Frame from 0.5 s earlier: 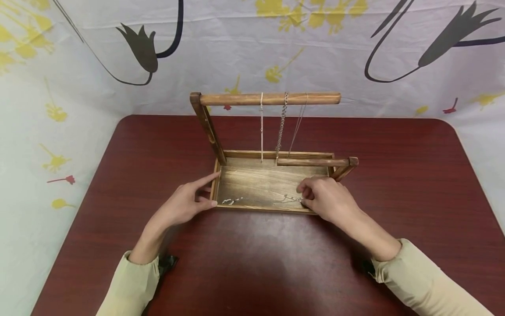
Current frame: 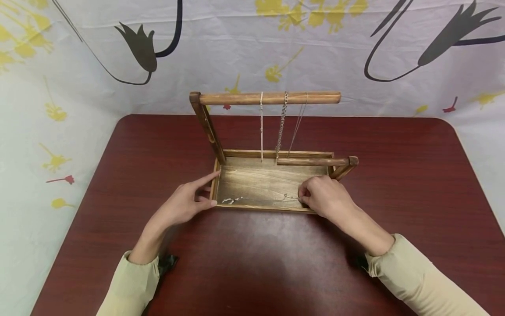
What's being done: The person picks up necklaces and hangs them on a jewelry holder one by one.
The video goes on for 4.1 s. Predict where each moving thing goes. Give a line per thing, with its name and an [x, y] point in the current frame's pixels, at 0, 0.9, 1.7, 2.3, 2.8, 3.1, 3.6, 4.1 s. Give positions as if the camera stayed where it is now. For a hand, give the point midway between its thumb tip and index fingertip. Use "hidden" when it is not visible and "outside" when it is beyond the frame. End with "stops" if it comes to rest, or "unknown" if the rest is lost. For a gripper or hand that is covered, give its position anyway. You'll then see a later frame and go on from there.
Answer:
thin silver chain necklace with pendant: [264, 202] [266, 201] [269, 202] [277, 196] [286, 189] [292, 181] [302, 172] [306, 162]
right hand: [307, 199] [302, 198] [299, 192] [302, 186] [308, 178] [312, 167] [318, 150] [315, 143]

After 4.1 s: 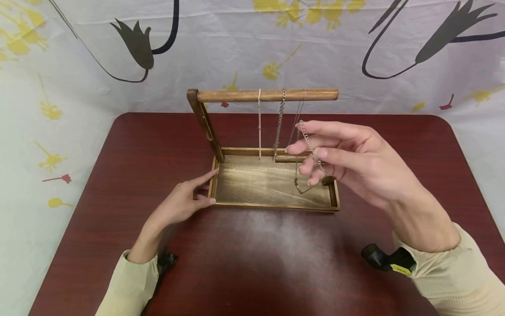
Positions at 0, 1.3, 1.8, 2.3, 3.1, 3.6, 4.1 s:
thin silver chain necklace with pendant: [304, 160] [353, 104] [372, 87] [372, 85] [341, 108] [321, 115] [318, 121]
right hand: [313, 141] [394, 57] [423, 19] [404, 25] [351, 64] [330, 76] [323, 82]

